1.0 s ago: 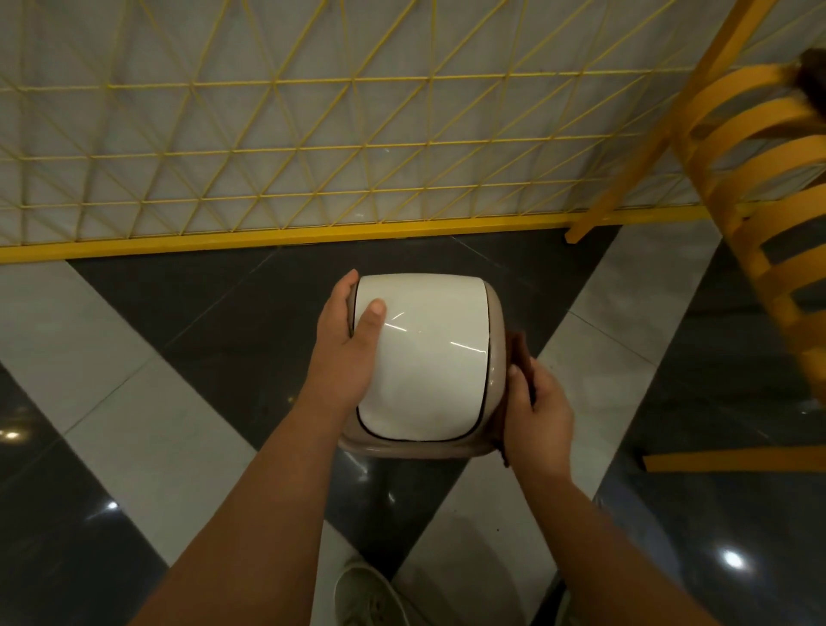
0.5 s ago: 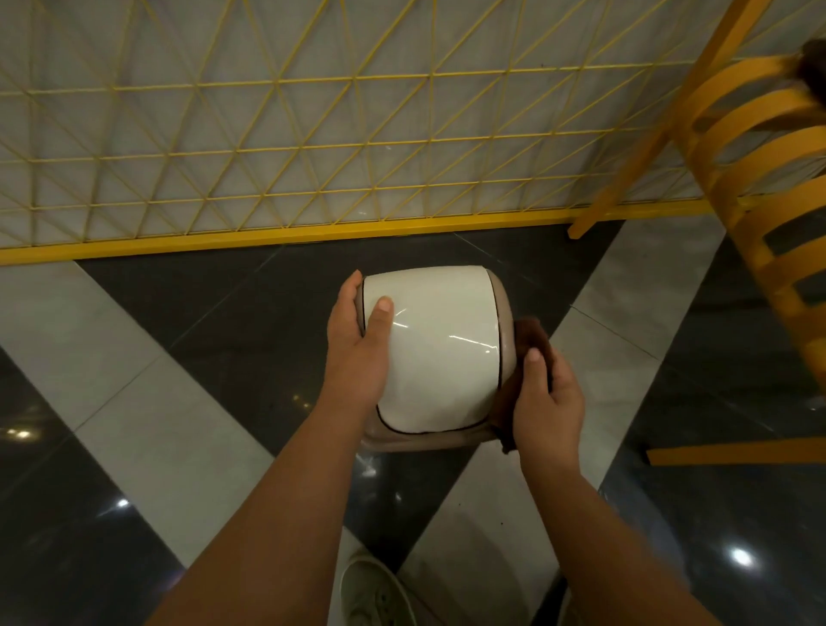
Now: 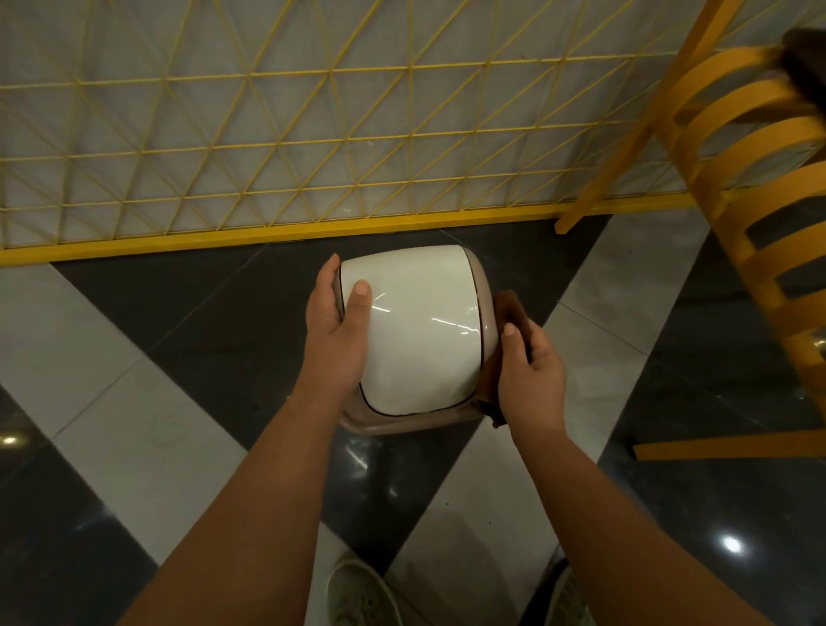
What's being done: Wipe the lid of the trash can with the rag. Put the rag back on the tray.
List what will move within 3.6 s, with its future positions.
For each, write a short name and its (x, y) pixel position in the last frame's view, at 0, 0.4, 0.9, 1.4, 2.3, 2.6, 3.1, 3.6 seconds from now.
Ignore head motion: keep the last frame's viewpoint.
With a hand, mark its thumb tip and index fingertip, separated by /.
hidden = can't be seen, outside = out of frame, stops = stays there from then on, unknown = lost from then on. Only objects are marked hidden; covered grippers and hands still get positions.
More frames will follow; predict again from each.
brown rag: (503, 348) (517, 354) (528, 301) (786, 236) outside outside outside outside
left hand: (361, 280)/(336, 250) (347, 255)/(283, 234) (518, 250)/(517, 254) (741, 138)/(727, 205) outside outside outside outside
right hand: (513, 324)/(512, 305) (526, 321)/(530, 297) (563, 294)/(597, 244) outside/(820, 204) outside outside outside outside

